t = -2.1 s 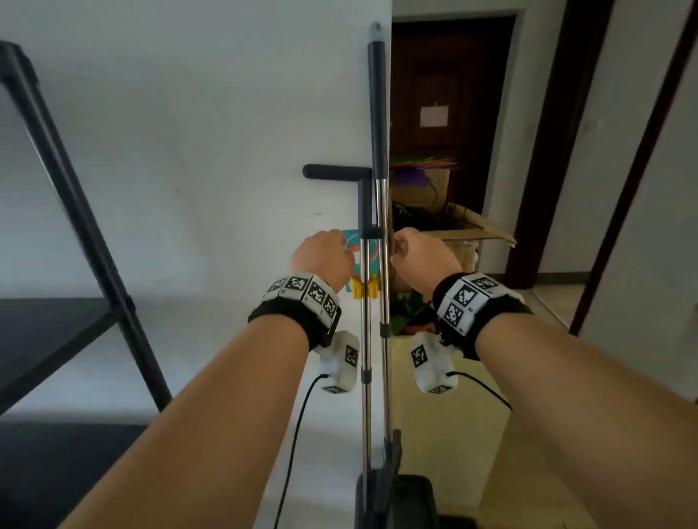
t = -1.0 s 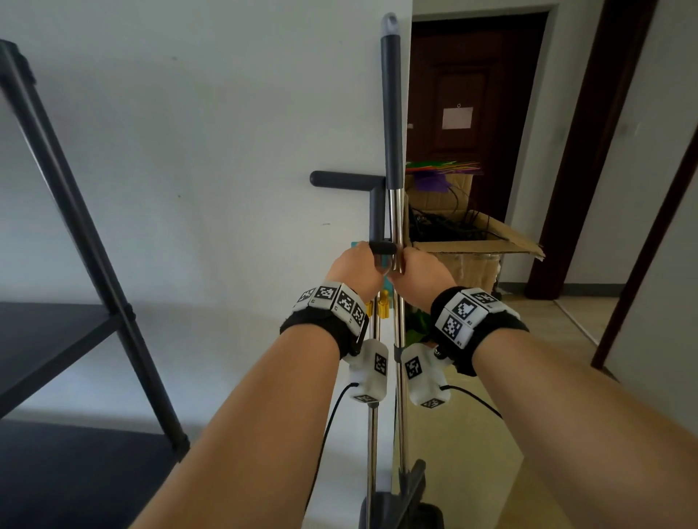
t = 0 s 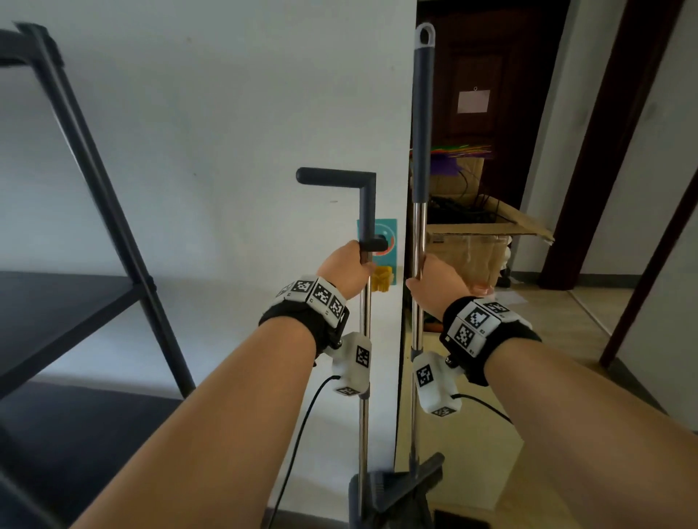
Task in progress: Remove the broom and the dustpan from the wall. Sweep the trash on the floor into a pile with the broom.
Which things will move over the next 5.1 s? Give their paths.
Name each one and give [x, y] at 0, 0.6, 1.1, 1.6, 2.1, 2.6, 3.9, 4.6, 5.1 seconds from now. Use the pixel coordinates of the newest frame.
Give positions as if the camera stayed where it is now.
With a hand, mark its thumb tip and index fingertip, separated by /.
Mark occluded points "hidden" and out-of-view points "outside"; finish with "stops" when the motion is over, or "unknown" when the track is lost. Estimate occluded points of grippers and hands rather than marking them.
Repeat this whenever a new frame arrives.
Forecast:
broom with grey grip: [418, 278] [373, 337] [337, 422] [314, 463] [300, 482] [294, 498] outside outside outside
long-handled dustpan: [365, 349] [331, 408] [300, 470] [276, 501] outside [260, 513] [258, 479] stops
left hand: [372, 260]/[368, 256] [333, 343]/[327, 334] [284, 427]/[283, 414] [249, 446]/[249, 443] [226, 464]/[225, 466] [217, 500]/[215, 506] outside outside outside
right hand: [412, 278]/[418, 269] [353, 347]/[367, 354] [317, 429]/[325, 440] [297, 465]/[299, 478] [277, 485]/[280, 495] [276, 491]/[279, 494] outside outside unknown

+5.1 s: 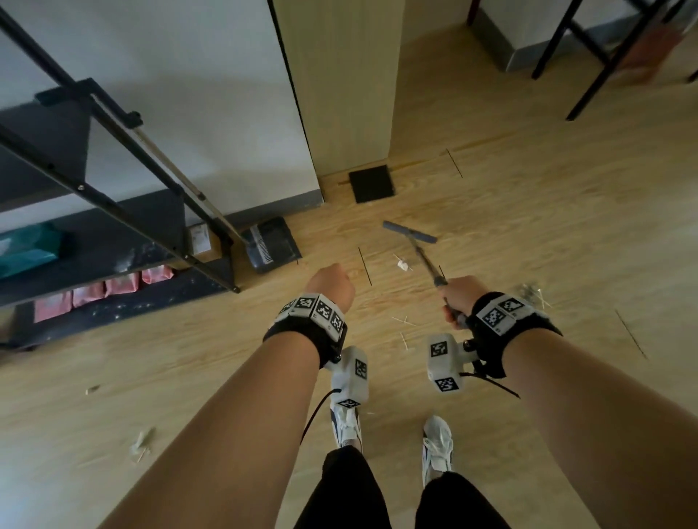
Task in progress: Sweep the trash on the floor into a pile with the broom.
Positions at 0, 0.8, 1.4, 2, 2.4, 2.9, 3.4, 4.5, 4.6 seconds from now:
broom with grey grip: [431, 267] [476, 383] [647, 443] outside [635, 492] outside outside outside outside
small white paper wad: [402, 264] [425, 359] [375, 304] stops
clump of dust, sticks and scraps: [531, 292] [531, 292] [531, 292] [571, 320] [498, 337] hidden hidden hidden hidden
left hand: [341, 276]/[343, 280] [417, 363]/[414, 357] [542, 435]/[534, 424] [601, 435]/[592, 422] [550, 461]/[548, 448] [502, 492]/[491, 477] outside outside outside
right hand: [443, 291]/[440, 304] [501, 401]/[497, 409] [674, 495]/[653, 495] outside [660, 527]/outside outside outside outside outside

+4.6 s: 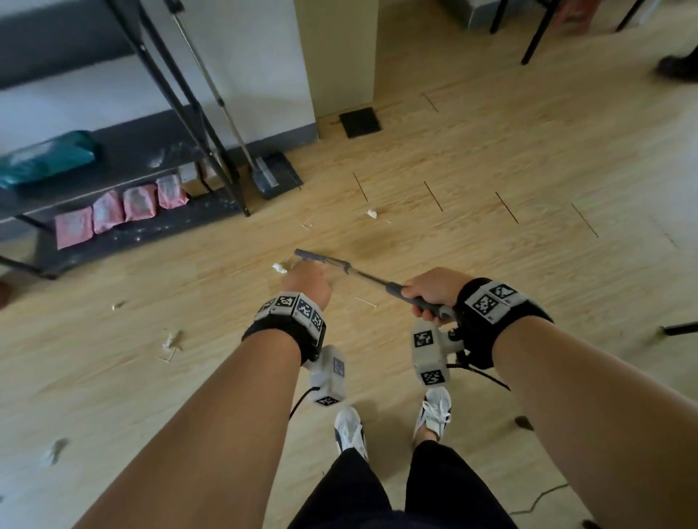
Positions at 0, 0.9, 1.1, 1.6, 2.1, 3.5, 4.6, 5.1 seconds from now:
broom with grey grip: [376, 280] [416, 197] [410, 201] [337, 245] [294, 318] [295, 374] [262, 233] [226, 273]
left hand: [318, 277]/[315, 283] [326, 238]/[330, 241] [335, 233]/[337, 233] [288, 266]/[292, 262] [228, 344]/[237, 330] [217, 451]/[228, 421] [160, 289]/[169, 278] [174, 279]/[180, 269]
right hand: [404, 291]/[404, 300] [430, 218]/[429, 228] [422, 216]/[422, 224] [355, 258]/[362, 267] [322, 334]/[326, 340] [322, 394]/[325, 400] [276, 245]/[271, 256] unknown

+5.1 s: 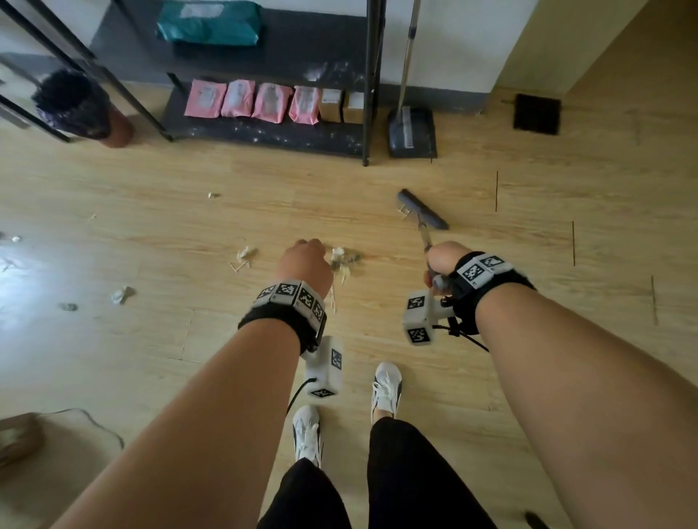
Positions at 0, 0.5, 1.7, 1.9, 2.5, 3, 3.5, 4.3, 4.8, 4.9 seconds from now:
broom with grey grip: [373, 292] [313, 315] [189, 487] [177, 506] outside outside outside outside outside outside
clump of dust, sticks and scraps: [341, 260] [341, 260] [141, 472] [249, 279] stops
left hand: [313, 263]/[320, 248] [229, 316]/[241, 297] [99, 515]/[119, 477] outside/[103, 496] outside outside outside outside outside outside

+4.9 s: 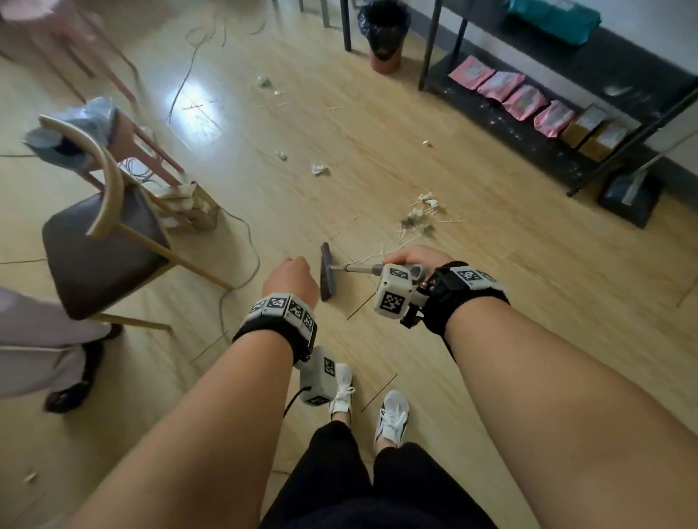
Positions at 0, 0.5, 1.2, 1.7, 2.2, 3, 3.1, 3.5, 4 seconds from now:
broom with grey grip: [360, 268] [410, 236] [360, 187] [449, 141] [431, 130] [376, 127] [368, 131] [345, 85] [320, 29]
clump of dust, sticks and scraps: [416, 219] [416, 219] [416, 219] [416, 219] [416, 219] [416, 219] [416, 219] [393, 184] [374, 147]
crumpled paper scrap with sticks: [424, 199] [424, 199] [424, 199] [424, 199] [424, 199] [424, 199] [424, 199] [424, 199] [351, 71]
left hand: [298, 279]/[304, 268] [312, 260]/[318, 249] [282, 212]/[294, 205] [347, 150]/[354, 147] [355, 130]/[366, 130] [307, 96]/[322, 100] [305, 99]/[319, 102] [291, 91]/[307, 94] [280, 36]/[294, 39]
right hand: [386, 266]/[378, 274] [426, 247]/[432, 247] [368, 211]/[367, 213] [443, 159]/[442, 161] [423, 150]/[415, 147] [370, 140]/[360, 135] [364, 143]/[359, 133] [350, 99]/[342, 81] [331, 39]/[321, 26]

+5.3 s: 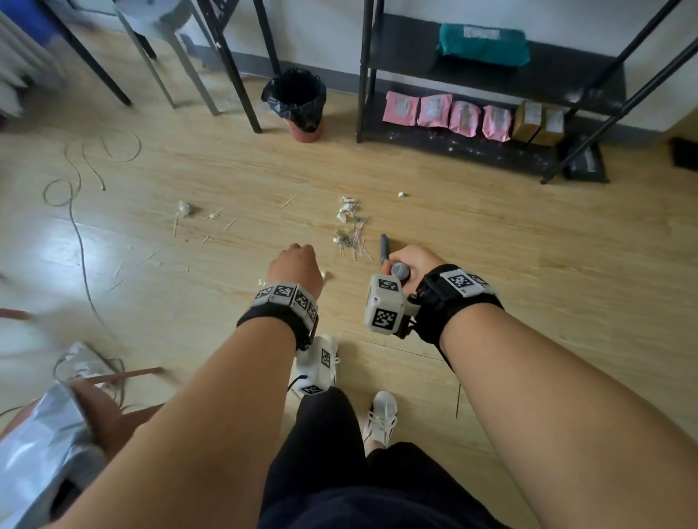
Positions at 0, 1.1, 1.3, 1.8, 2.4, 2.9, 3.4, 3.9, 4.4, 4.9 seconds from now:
broom with grey grip: [389, 260] [402, 162] [383, 162] [350, 164] [331, 224] [242, 280] [281, 288] [304, 244] [126, 252] [24, 251]
left hand: [308, 268]/[308, 253] [294, 177]/[301, 170] [296, 176]/[303, 171] [283, 198]/[287, 191] [229, 273]/[236, 258] [187, 337]/[190, 319] [213, 347]/[215, 330] [229, 307]/[230, 291] [96, 312]/[104, 299] [4, 316]/[19, 305]
right hand: [395, 264]/[388, 257] [402, 172]/[401, 172] [380, 173]/[380, 172] [357, 180]/[358, 181] [342, 233]/[342, 239] [260, 288]/[265, 287] [307, 285]/[312, 287] [319, 247]/[323, 249] [156, 254]/[156, 256] [53, 245]/[50, 244]

